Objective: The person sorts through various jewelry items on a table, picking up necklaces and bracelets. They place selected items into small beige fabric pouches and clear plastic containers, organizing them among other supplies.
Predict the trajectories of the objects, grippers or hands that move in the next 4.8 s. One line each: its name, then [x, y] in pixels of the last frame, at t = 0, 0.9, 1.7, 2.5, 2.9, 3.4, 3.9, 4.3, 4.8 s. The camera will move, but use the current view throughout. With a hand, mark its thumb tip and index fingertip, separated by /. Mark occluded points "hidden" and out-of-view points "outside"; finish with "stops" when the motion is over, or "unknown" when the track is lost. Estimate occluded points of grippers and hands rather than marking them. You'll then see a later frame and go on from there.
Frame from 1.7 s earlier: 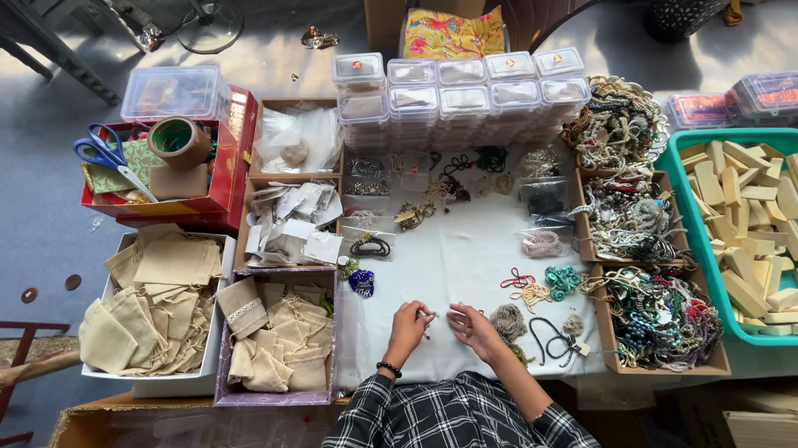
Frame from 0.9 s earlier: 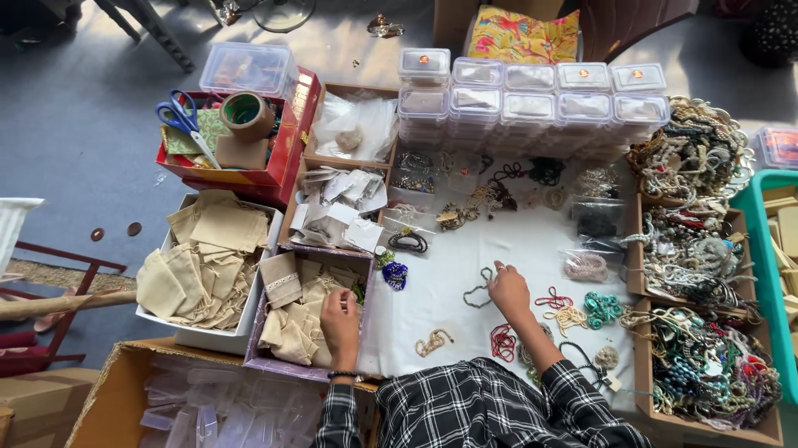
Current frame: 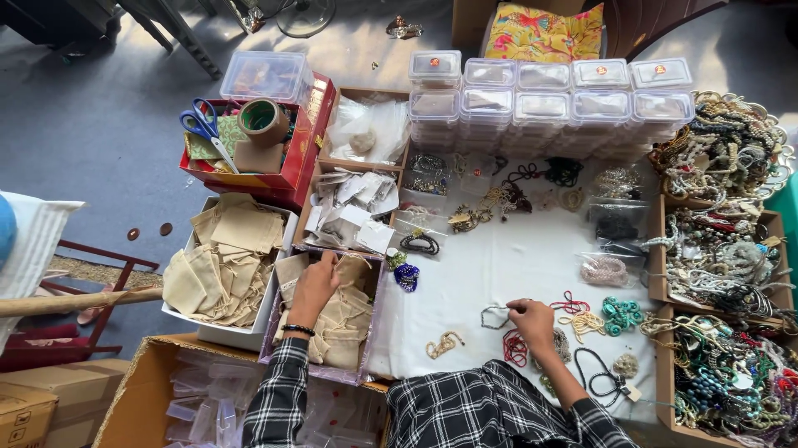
grey-green bead strand: [495, 316] [512, 304] [512, 296] [532, 285] [522, 286] [512, 269] [516, 272] [503, 274] hidden
small beige fabric pouch: [345, 268] [484, 283] [491, 284] [490, 288] [497, 285] [498, 284] [498, 281] [504, 289] [504, 282]
left hand: [334, 270]/[331, 261] [487, 292]/[485, 288] [487, 285]/[484, 282] [483, 285]/[481, 281] [497, 283]/[493, 281] [498, 278]/[493, 276] [497, 277]/[494, 275] [504, 278]/[499, 278] [496, 279]/[494, 276]
right hand: [513, 311]/[509, 302] [519, 314]/[520, 307] [521, 296]/[518, 292] [530, 283]/[529, 273] [528, 272]/[526, 262] [525, 262]/[524, 252] [524, 262]/[523, 253] [513, 273]/[508, 264] [530, 284]/[514, 261]

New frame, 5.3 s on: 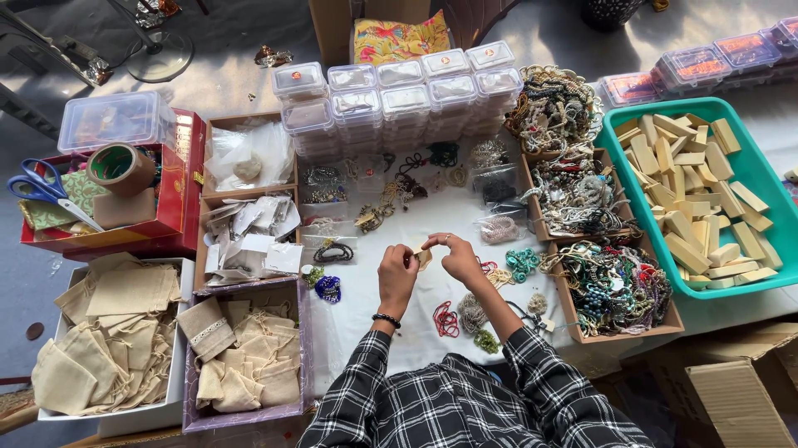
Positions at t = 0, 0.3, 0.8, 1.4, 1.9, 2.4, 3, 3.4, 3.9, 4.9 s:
small beige fabric pouch: [423, 259] [425, 263] [440, 274] [456, 271] [491, 256] [483, 259] [500, 263] [514, 289] [485, 264] [462, 230]
small clear plastic container: [367, 175] [367, 175] [367, 175] [367, 175] [367, 175] [367, 175] [367, 175] [369, 167] [391, 214] [449, 258]
left hand: [412, 255]/[409, 253] [420, 261]/[422, 256] [420, 267]/[432, 258] [363, 310]/[355, 298] unknown
right hand: [451, 262]/[425, 247] [437, 263]/[435, 255] [461, 273]/[445, 272] [466, 277]/[460, 264] [501, 263]/[500, 253] [493, 265]/[490, 252] [511, 273]/[511, 260] [525, 295]/[525, 283] [495, 272]/[494, 260] [470, 238]/[471, 236]

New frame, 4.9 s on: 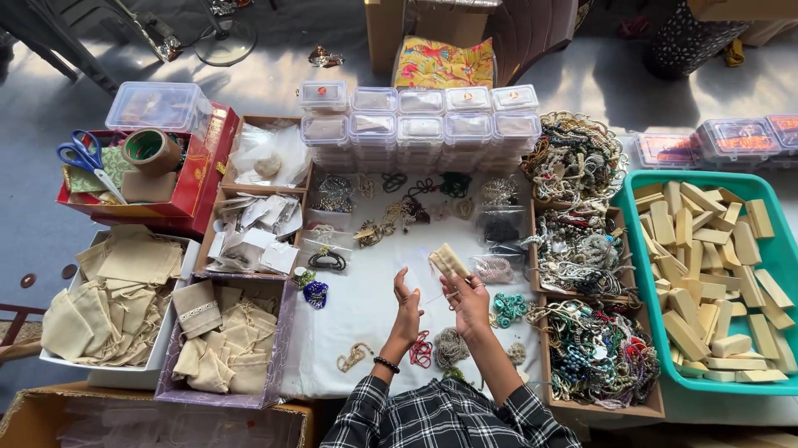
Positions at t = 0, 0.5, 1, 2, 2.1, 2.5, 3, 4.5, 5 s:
small beige fabric pouch: [449, 264] [427, 269] [414, 275] hidden hidden hidden hidden hidden hidden
small clear plastic container: [425, 291] [420, 284] [412, 292] [421, 282] [424, 283] [422, 280] [382, 122] [374, 93] [374, 93]
cream bead necklace: [465, 208] [465, 208] [465, 208] [465, 208] [465, 208] [465, 208] [465, 208] [434, 259] [429, 284]
left hand: [416, 292]/[407, 269] [413, 295]/[403, 272] [406, 303]/[394, 280] [444, 298]/[429, 287] [446, 298]/[432, 288] [431, 296]/[427, 276] [371, 143]/[386, 99] [417, 305]/[419, 308] [416, 288]/[405, 282]
right hand: [454, 274]/[457, 271] [442, 272]/[437, 257] [421, 277]/[419, 276] [433, 276]/[441, 272] [432, 277]/[440, 275] [433, 277]/[438, 277] [430, 270]/[441, 277] [442, 264]/[433, 255] [435, 279]/[429, 260]

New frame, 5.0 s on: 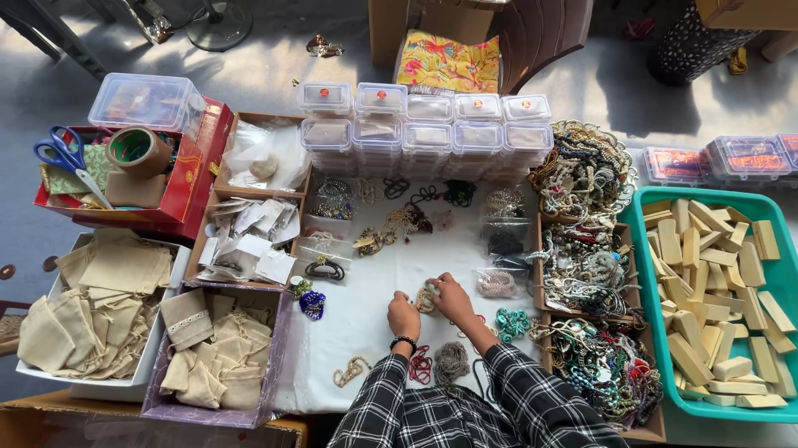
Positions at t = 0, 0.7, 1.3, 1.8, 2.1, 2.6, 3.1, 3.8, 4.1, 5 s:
cream bead necklace: [426, 297] [425, 308] [396, 311] [401, 288] [417, 286] [422, 318] [420, 329] [427, 324] [424, 314] [427, 307]
left hand: [413, 303]/[401, 296] [388, 300]/[388, 298] [352, 302]/[353, 298] [298, 300]/[298, 296] [354, 295]/[358, 284] [414, 309]/[417, 301] [414, 311]/[400, 284] [421, 311]/[397, 280] [417, 306]/[393, 278] [420, 303]/[401, 279]
right hand: [433, 296]/[428, 275] [442, 299]/[438, 295] [437, 292]/[445, 296] [498, 275]/[496, 276] [491, 274]/[490, 272] [429, 312]/[425, 301] [429, 316]/[428, 307] [434, 305]/[435, 312] [429, 309]/[428, 295] [434, 301]/[436, 296]

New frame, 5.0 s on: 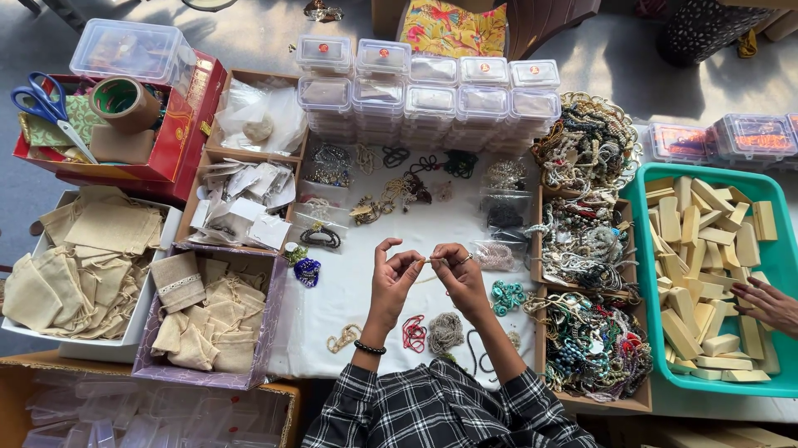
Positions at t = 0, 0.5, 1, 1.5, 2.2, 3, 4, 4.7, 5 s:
left hand: [420, 264]/[402, 241] [425, 265]/[406, 244] [425, 265]/[406, 249] [425, 267]/[404, 256] [420, 266]/[400, 256] [421, 270]/[402, 257] [430, 276]/[412, 264] [426, 274]/[434, 276] [430, 275]/[433, 273]

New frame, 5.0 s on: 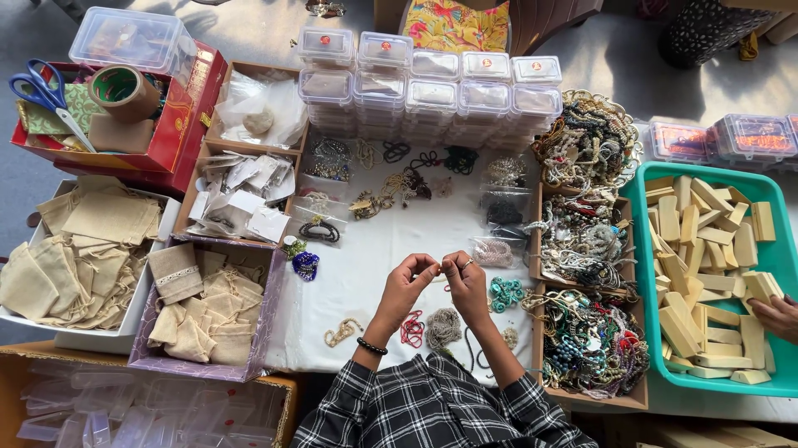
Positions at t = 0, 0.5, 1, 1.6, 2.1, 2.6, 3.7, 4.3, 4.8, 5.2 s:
cream bead necklace: [440, 275] [438, 277] [435, 277] [436, 275] [449, 262] [430, 286] [413, 283] [416, 276] [427, 279] [436, 291]
left hand: [434, 268]/[437, 266] [439, 268]/[435, 265] [435, 259]/[439, 261] [433, 257]/[429, 252] [419, 274]/[423, 288] [403, 269]/[429, 286] [417, 294]/[422, 284] [348, 289]/[347, 279] [195, 292]/[194, 279] [193, 281]/[191, 282]
right hand: [443, 260]/[441, 268] [444, 259]/[442, 266] [442, 251]/[439, 257] [442, 245]/[438, 263] [490, 228]/[482, 246] [445, 266]/[442, 265] [420, 287]/[411, 270] [414, 288]/[410, 272] [425, 288]/[421, 272] [438, 296]/[435, 277]

